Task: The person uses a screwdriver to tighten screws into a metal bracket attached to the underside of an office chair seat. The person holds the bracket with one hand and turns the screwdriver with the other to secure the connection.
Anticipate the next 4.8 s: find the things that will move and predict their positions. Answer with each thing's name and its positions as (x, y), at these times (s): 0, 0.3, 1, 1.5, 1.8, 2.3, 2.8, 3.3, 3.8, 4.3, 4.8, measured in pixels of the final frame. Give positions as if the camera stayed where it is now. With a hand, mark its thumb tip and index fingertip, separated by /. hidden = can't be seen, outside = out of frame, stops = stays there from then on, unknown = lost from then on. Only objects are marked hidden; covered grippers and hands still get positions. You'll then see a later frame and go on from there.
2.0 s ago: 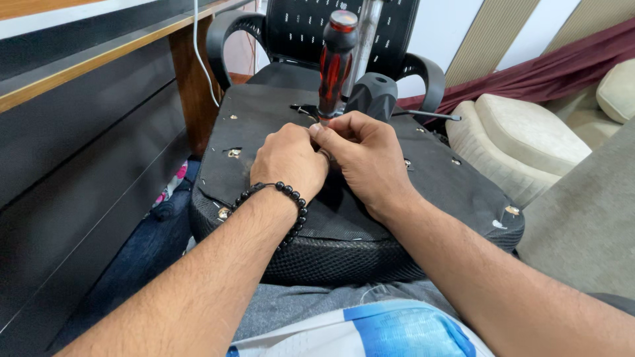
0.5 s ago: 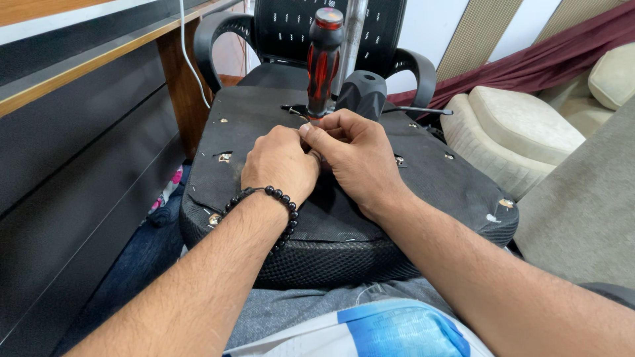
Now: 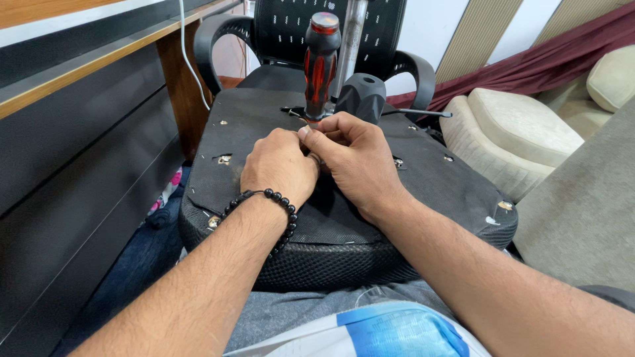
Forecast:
red and black screwdriver: (316, 89) (330, 90) (336, 87) (344, 90) (323, 84) (316, 80) (333, 82) (337, 83) (346, 87) (331, 83) (339, 87)
left hand: (317, 156)/(310, 156) (318, 153)/(312, 157) (317, 154)/(311, 155) (320, 155)/(309, 155) (317, 148)/(309, 151) (314, 148)/(305, 150) (318, 149)/(312, 150) (319, 145)/(313, 151) (323, 144)/(313, 152) (320, 148)/(314, 148) (324, 149)/(313, 150)
right hand: (305, 133)/(307, 140) (307, 131)/(314, 140) (316, 126)/(306, 132) (314, 124)/(308, 126) (309, 131)/(308, 131) (310, 127)/(306, 130) (317, 124)/(307, 130) (316, 123)/(305, 124) (314, 125)/(307, 126) (319, 126)/(309, 124) (319, 123)/(321, 123)

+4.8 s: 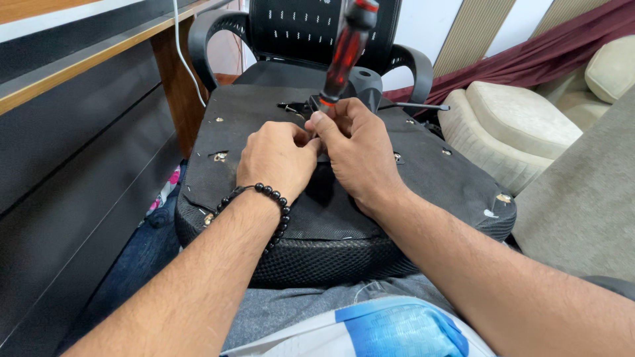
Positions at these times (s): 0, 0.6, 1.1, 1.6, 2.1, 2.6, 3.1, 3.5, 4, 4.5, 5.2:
red and black screwdriver: (336, 77) (333, 79) (326, 81) (313, 74) (326, 79) (363, 89) (353, 82) (353, 86) (345, 84) (347, 77) (356, 78)
right hand: (316, 114)/(318, 114) (313, 114)/(317, 123) (307, 122)/(313, 122) (307, 119)/(299, 118) (307, 116)/(318, 127) (335, 97)/(334, 105) (330, 104)/(349, 106) (328, 100)/(332, 111) (334, 106)/(346, 88) (335, 100)/(346, 85) (348, 93)/(346, 80)

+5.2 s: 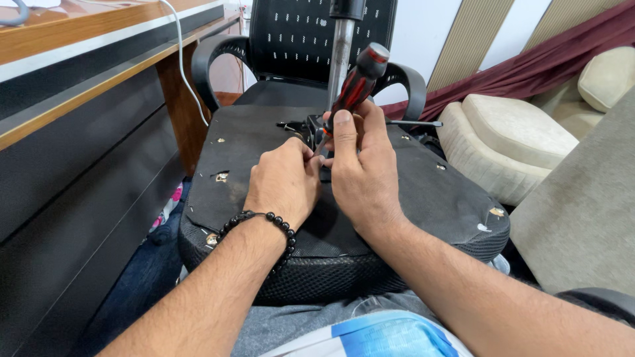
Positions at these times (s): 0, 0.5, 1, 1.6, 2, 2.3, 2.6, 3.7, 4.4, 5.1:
red and black screwdriver: (347, 99) (346, 100) (344, 104) (345, 105) (332, 98) (339, 92) (335, 93) (338, 98) (293, 95) (317, 91)
left hand: (319, 158)/(308, 161) (320, 158)/(311, 161) (323, 160)/(307, 169) (325, 159)/(315, 163) (320, 152)/(316, 159) (323, 151)/(313, 154) (319, 149)/(317, 156) (318, 158)/(313, 158) (304, 155)/(300, 159) (308, 163)/(308, 160)
right hand: (340, 115)/(338, 101) (337, 118)/(346, 98) (323, 120)/(346, 104) (319, 117)/(335, 118) (330, 115)/(336, 98) (326, 114)/(346, 90) (325, 115)/(331, 100) (314, 132)/(324, 106) (298, 140)/(289, 146) (310, 131)/(301, 132)

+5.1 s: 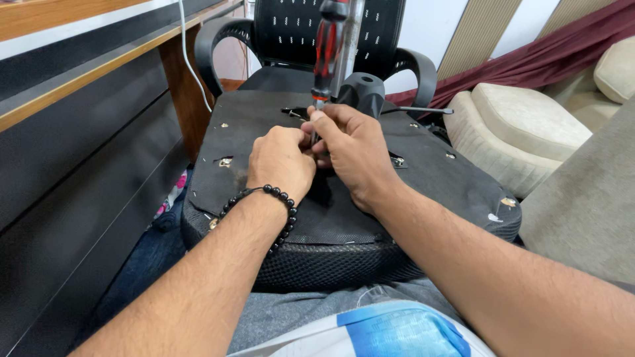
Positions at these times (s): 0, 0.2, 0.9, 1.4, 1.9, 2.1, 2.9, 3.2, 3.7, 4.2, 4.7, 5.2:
red and black screwdriver: (323, 73) (318, 67) (310, 69) (304, 74) (314, 70) (321, 71) (321, 75) (339, 78) (348, 82) (344, 80) (340, 80) (334, 80)
left hand: (312, 149)/(313, 146) (315, 148)/(312, 149) (314, 153)/(310, 150) (320, 148)/(307, 149) (313, 146)/(314, 143) (316, 144)/(317, 140) (319, 139)/(313, 146) stops
right hand: (316, 115)/(306, 117) (314, 119)/(302, 114) (312, 122)/(299, 112) (303, 122)/(297, 121) (311, 118)/(303, 114) (313, 119)/(303, 116) (306, 120)/(309, 129) (312, 118)/(306, 120) (315, 114)/(315, 120) (313, 118)/(316, 124) (314, 118)/(317, 127) (310, 122)/(317, 134)

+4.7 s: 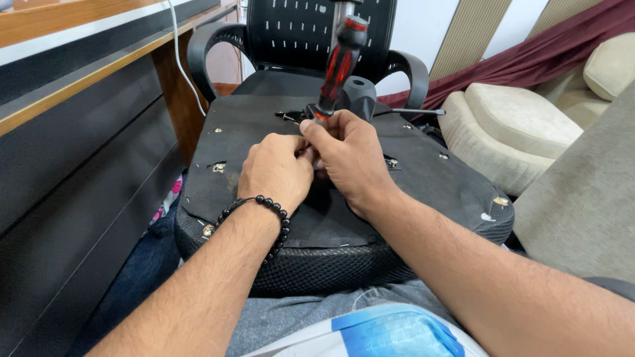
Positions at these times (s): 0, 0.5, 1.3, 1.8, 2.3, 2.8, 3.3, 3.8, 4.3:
red and black screwdriver: (333, 85) (326, 86) (309, 83) (331, 87) (341, 82) (325, 82) (321, 83) (337, 88) (316, 80)
left hand: (315, 145)/(312, 150) (316, 148)/(310, 153) (305, 160)/(304, 152) (308, 159)/(304, 155) (309, 158)/(310, 152) (314, 152)/(307, 153) stops
right hand: (308, 124)/(311, 132) (304, 127)/(312, 139) (300, 126)/(291, 133) (312, 106)/(321, 109) (334, 98)/(323, 95) (320, 106)/(310, 98) (308, 111)/(326, 107) (310, 110)/(320, 110) (316, 110)/(314, 95)

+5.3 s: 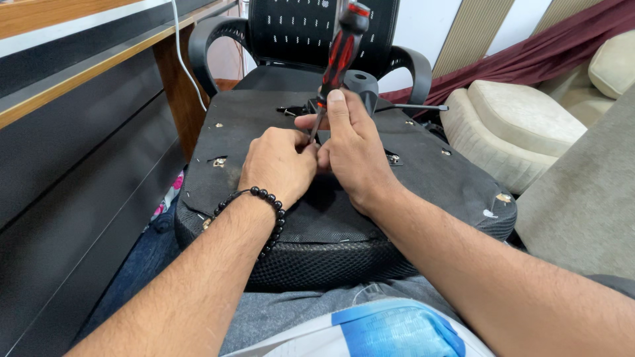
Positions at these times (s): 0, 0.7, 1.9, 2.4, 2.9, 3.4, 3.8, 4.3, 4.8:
red and black screwdriver: (334, 75) (336, 77) (336, 74) (339, 76) (346, 79) (356, 87) (354, 89) (333, 83) (329, 72)
right hand: (339, 93)/(317, 97) (320, 106)/(333, 99) (325, 99)/(332, 99) (338, 96)/(324, 93) (328, 96)/(332, 101) (322, 99)/(329, 102) (320, 100)/(335, 102) (310, 103)/(332, 98) (320, 102)/(330, 96)

